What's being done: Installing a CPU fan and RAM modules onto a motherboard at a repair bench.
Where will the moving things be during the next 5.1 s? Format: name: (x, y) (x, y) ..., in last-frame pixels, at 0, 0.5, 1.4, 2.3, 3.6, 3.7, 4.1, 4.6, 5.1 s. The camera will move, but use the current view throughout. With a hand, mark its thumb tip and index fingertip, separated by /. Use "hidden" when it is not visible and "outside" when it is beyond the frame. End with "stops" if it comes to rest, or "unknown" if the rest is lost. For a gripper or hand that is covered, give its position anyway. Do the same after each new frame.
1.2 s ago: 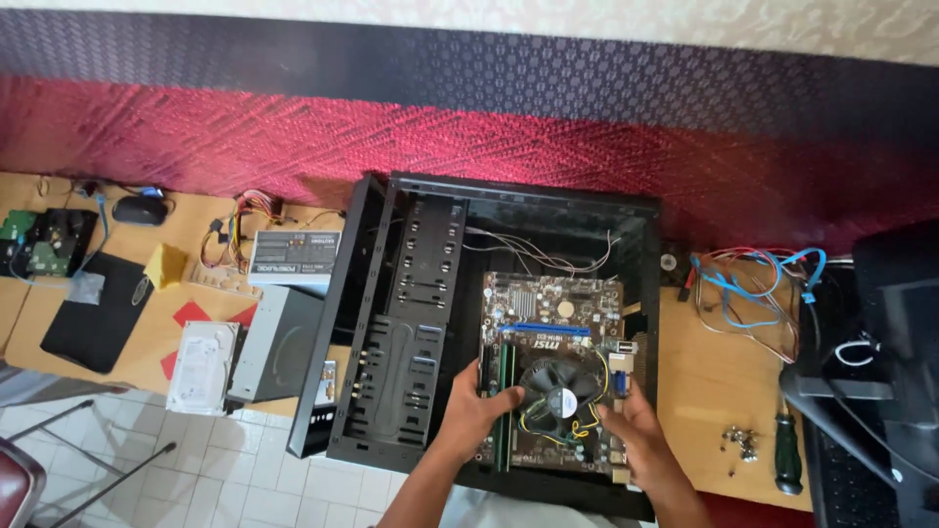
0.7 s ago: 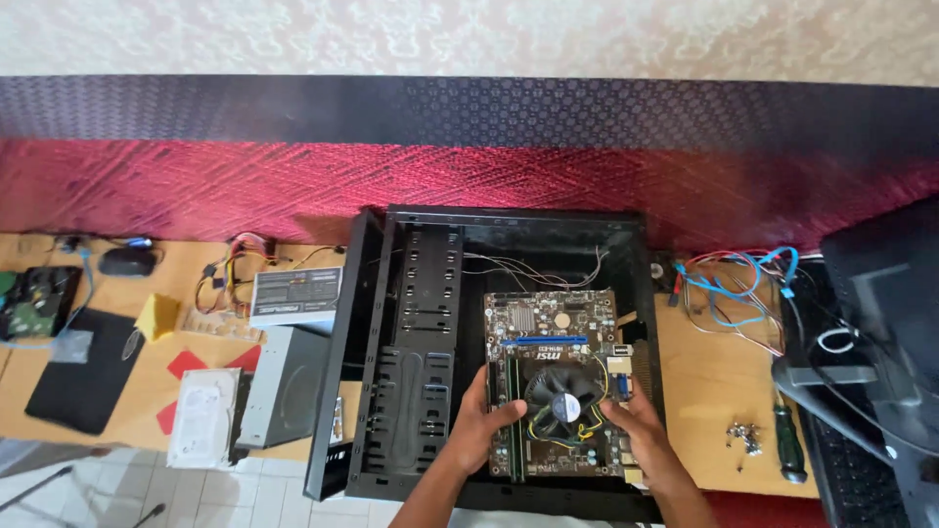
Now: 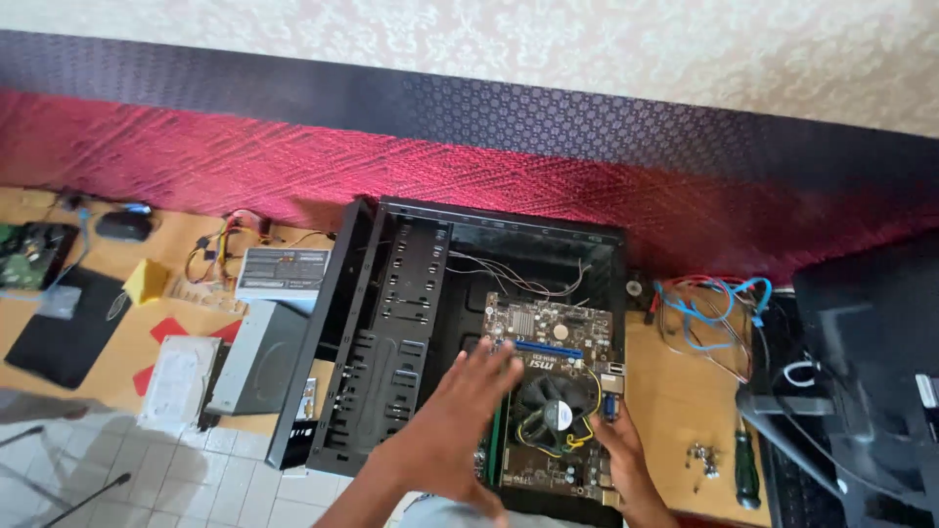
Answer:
MSI motherboard with CPU fan and RAM: (547, 389) (557, 388) (570, 377) (520, 376) (524, 375) (525, 376) (512, 366) (522, 384) (523, 390)
left hand: (514, 515)/(521, 358) (512, 502)/(549, 388) (461, 460)/(447, 471) (484, 395)/(454, 358) (487, 372)/(474, 368) (485, 370)/(479, 358) (478, 364)/(439, 338) (481, 389)/(450, 338) (483, 388)/(465, 365)
right hand: (595, 417)/(596, 390) (598, 414)/(608, 373) (621, 390)/(610, 360) (553, 434)/(594, 394) (559, 451)/(575, 421) (561, 450)/(575, 417) (544, 436)/(569, 368) (553, 454)/(567, 420) (552, 461)/(558, 428)

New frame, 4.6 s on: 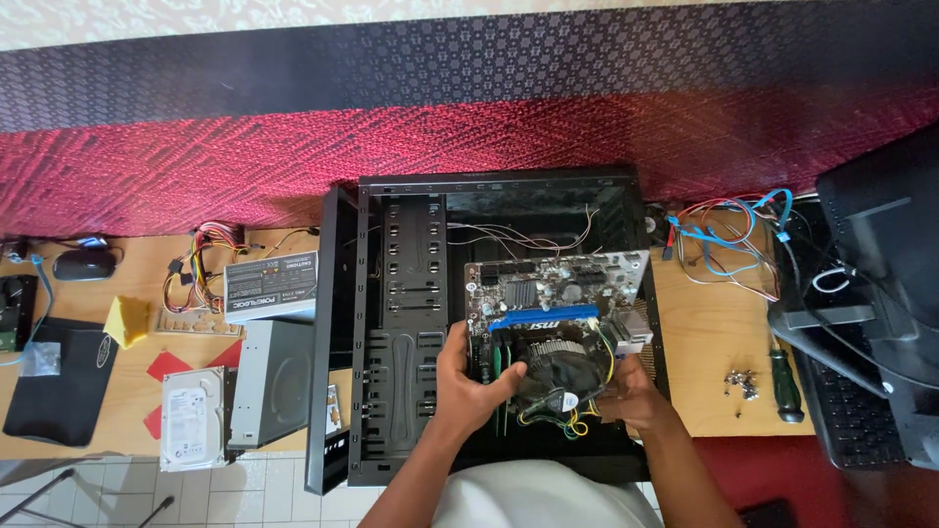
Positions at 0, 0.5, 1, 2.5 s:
left hand: (518, 368)/(470, 319) (523, 371)/(497, 349) (522, 366)/(492, 353) (509, 327)/(489, 316)
right hand: (595, 408)/(604, 373) (596, 415)/(596, 383) (602, 413)/(612, 383) (592, 360)/(602, 340)

